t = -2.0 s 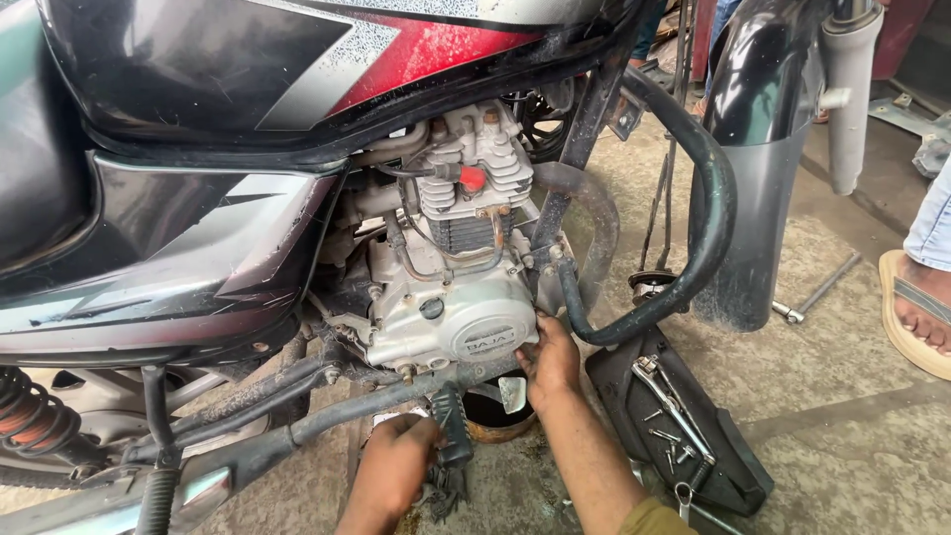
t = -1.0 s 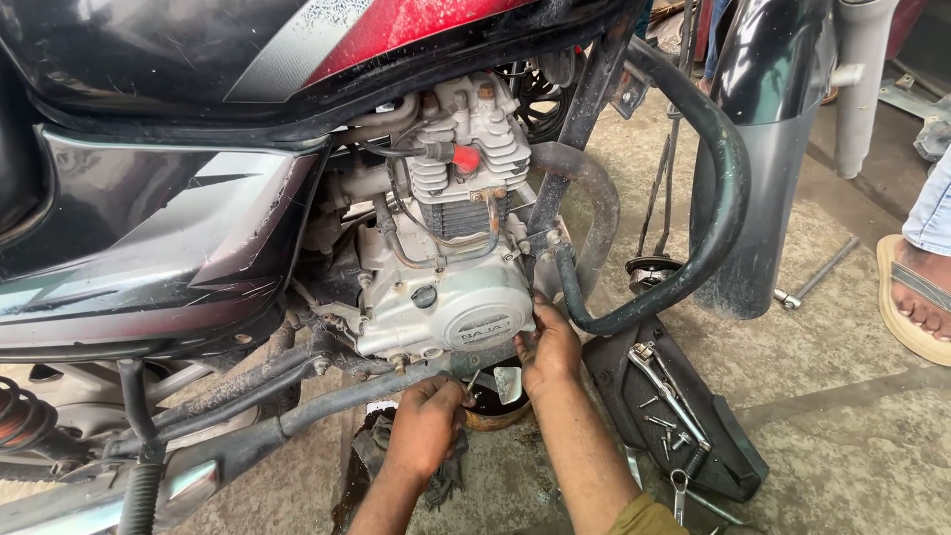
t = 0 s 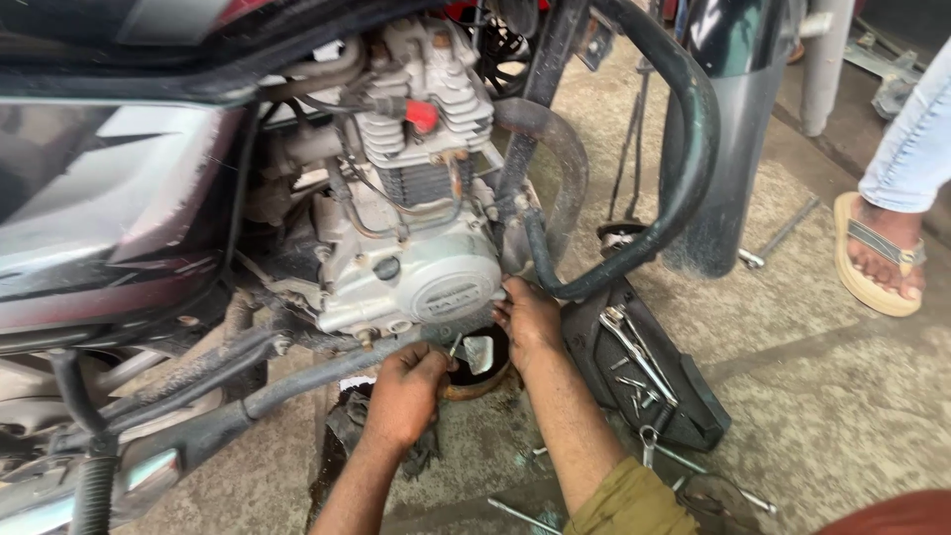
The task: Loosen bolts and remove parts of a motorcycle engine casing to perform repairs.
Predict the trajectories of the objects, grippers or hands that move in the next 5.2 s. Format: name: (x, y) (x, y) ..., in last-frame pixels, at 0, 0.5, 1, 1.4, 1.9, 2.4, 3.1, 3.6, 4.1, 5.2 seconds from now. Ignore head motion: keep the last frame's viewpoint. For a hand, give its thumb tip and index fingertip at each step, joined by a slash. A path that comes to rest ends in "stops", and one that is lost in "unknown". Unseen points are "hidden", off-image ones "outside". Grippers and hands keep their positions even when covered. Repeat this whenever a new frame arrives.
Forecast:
T-handle socket wrench: (523, 516) (523, 516) (523, 516) (523, 516) (523, 516) (523, 516) (523, 516) (523, 516) (523, 516) (524, 473)
small steel casing bolt: (455, 346) (497, 361) (523, 393) hidden hidden hidden hidden hidden hidden hidden
left hand: (443, 358)/(452, 371) (487, 376)/(489, 377) (535, 401)/(524, 381) (430, 339)/(432, 351) (437, 346)/(411, 325) (428, 354)/(415, 336) (440, 356)/(421, 340) (439, 352)/(426, 338) (436, 348)/(424, 338) (429, 340)/(420, 320)
right hand: (507, 279)/(502, 279) (535, 326)/(527, 315) (534, 370)/(511, 377) (632, 369)/(628, 370) (547, 333)/(544, 324) (473, 309)/(477, 299) (469, 323)/(477, 316) (604, 348)/(615, 351) (565, 461)/(563, 450) (510, 482)/(516, 493)

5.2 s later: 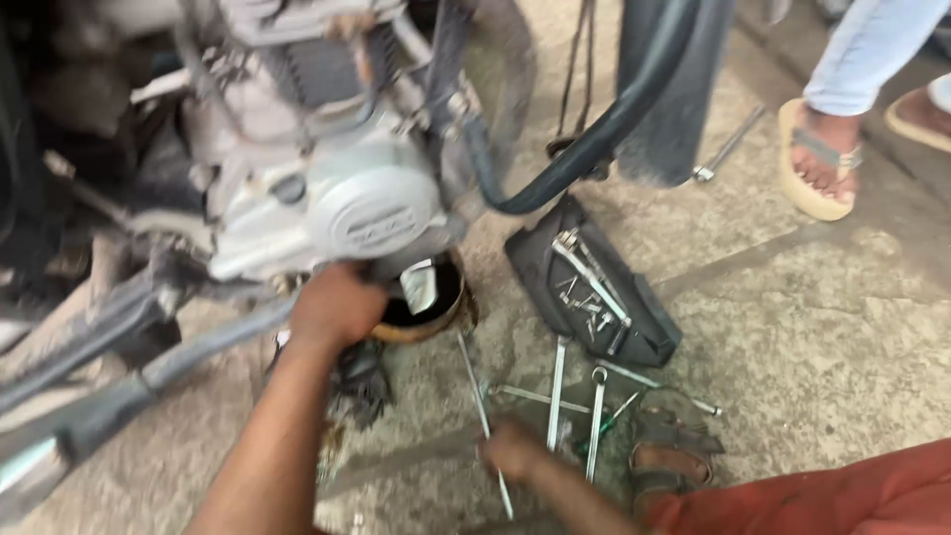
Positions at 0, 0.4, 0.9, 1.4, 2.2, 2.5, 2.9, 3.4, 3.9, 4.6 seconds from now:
T-handle socket wrench: (484, 424) (419, 439) (428, 383) (418, 373) (430, 372) (430, 367) (420, 381) (425, 376) (396, 369) (421, 357)
left hand: (374, 287)/(364, 266) (374, 276)/(366, 258) (374, 270)/(372, 262) (374, 285)/(360, 296) (377, 286)/(370, 285) (372, 287)/(356, 275) (386, 294)/(369, 288) (392, 277)/(381, 280) (381, 280)/(375, 279) (385, 271)/(376, 276)
right hand: (472, 433)/(478, 443) (449, 493)/(441, 485) (448, 426)/(440, 409) (421, 392)/(404, 383) (423, 368)/(402, 367) (456, 357)/(425, 359) (437, 393)/(432, 376) (443, 380)/(444, 381) (425, 385)/(427, 383) (428, 374)/(424, 369)

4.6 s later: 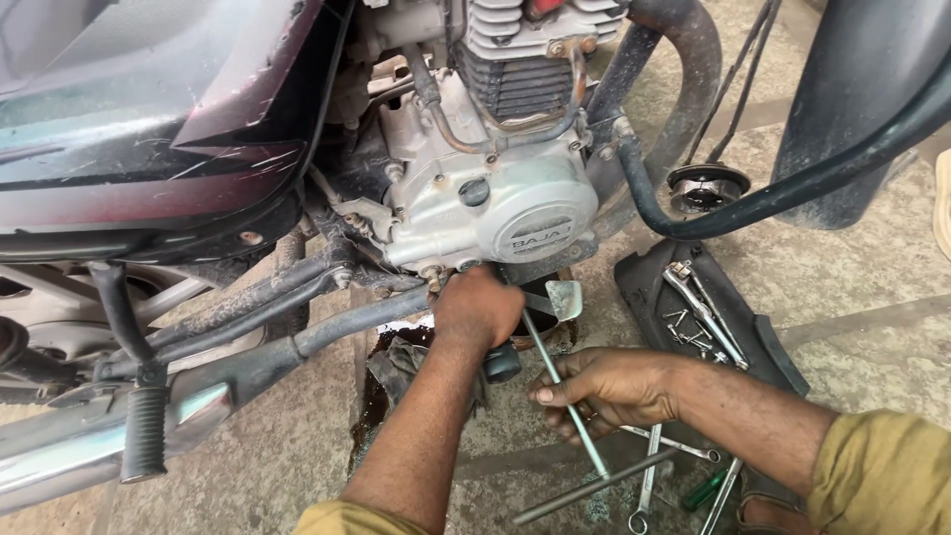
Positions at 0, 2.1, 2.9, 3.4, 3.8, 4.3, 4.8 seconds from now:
T-handle socket wrench: (565, 394) hidden (509, 476) stops
left hand: (506, 295)/(490, 297) (518, 318)/(514, 317) (535, 288)/(487, 255) (402, 260)/(401, 275) (406, 255)/(392, 283) (401, 251)/(414, 265) (380, 250)/(394, 261)

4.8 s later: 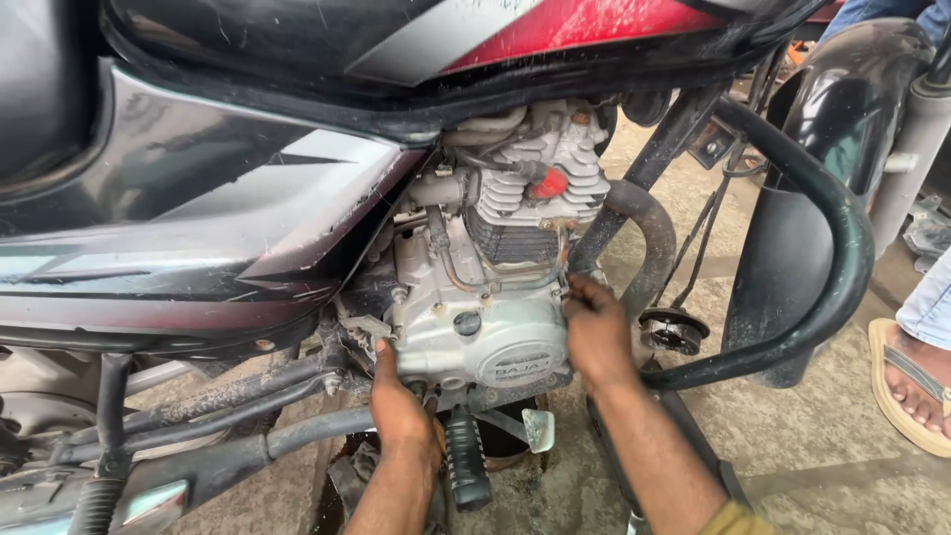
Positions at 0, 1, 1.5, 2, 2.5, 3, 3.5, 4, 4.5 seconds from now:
right hand: (566, 306)/(564, 280) (552, 363)/(582, 330) (573, 362)/(577, 333) (586, 306)/(570, 286) (580, 308)/(566, 294) (538, 316)/(571, 310) (538, 305)/(536, 311) (550, 295)/(550, 307) (593, 367)/(582, 363)

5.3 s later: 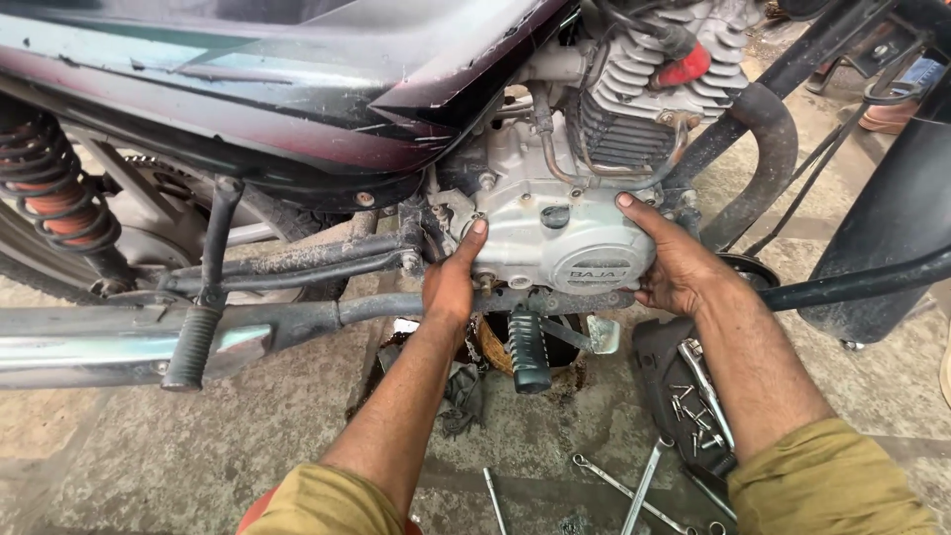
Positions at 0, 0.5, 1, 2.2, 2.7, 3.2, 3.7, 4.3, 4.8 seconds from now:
metal clutch lever arm: (453, 204) (453, 204) (453, 204) hidden hidden hidden (455, 209) (442, 205) (433, 206)
left hand: (482, 225)/(461, 251) (483, 222)/(456, 253) (478, 237)/(478, 250) (368, 204)/(368, 232) (369, 215)/(363, 245) (450, 235)/(445, 225) (455, 218)/(453, 219) (438, 249)/(440, 224) (441, 236)/(444, 222)
right hand: (625, 197)/(614, 233) (630, 190)/(616, 224) (635, 211)/(641, 232) (595, 376)/(603, 380) (587, 395)/(598, 396) unknown

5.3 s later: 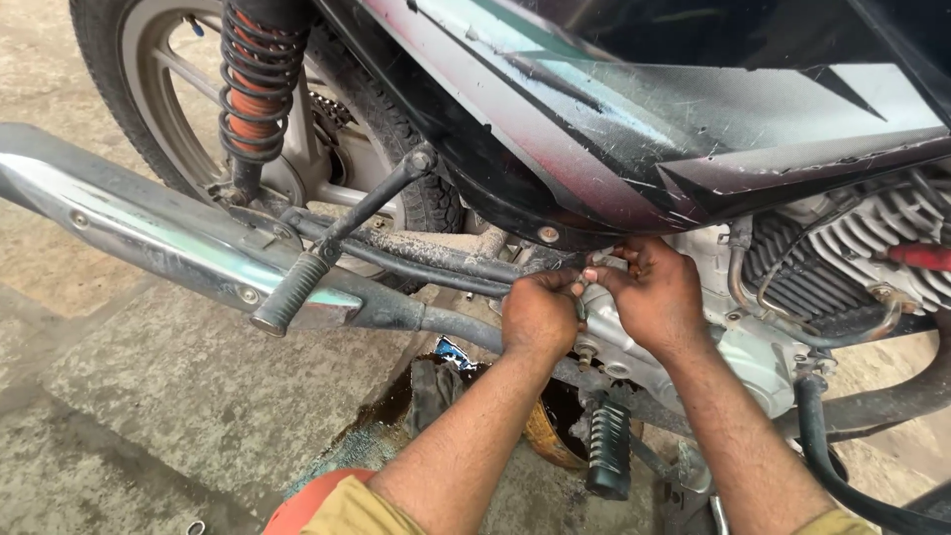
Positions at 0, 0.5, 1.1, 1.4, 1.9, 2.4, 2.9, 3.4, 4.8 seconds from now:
metal clutch lever arm: (602, 262) (597, 259) (600, 262) (598, 262) (592, 255) (604, 259) (597, 257) (599, 268) (595, 284)
right hand: (589, 274)/(601, 257) (590, 280)/(608, 252) (584, 269)/(603, 257) (577, 265)/(597, 248) (565, 262)/(586, 227) (600, 272)/(619, 248) (603, 267)/(608, 248) (604, 270)/(614, 257) (687, 325)/(664, 288)

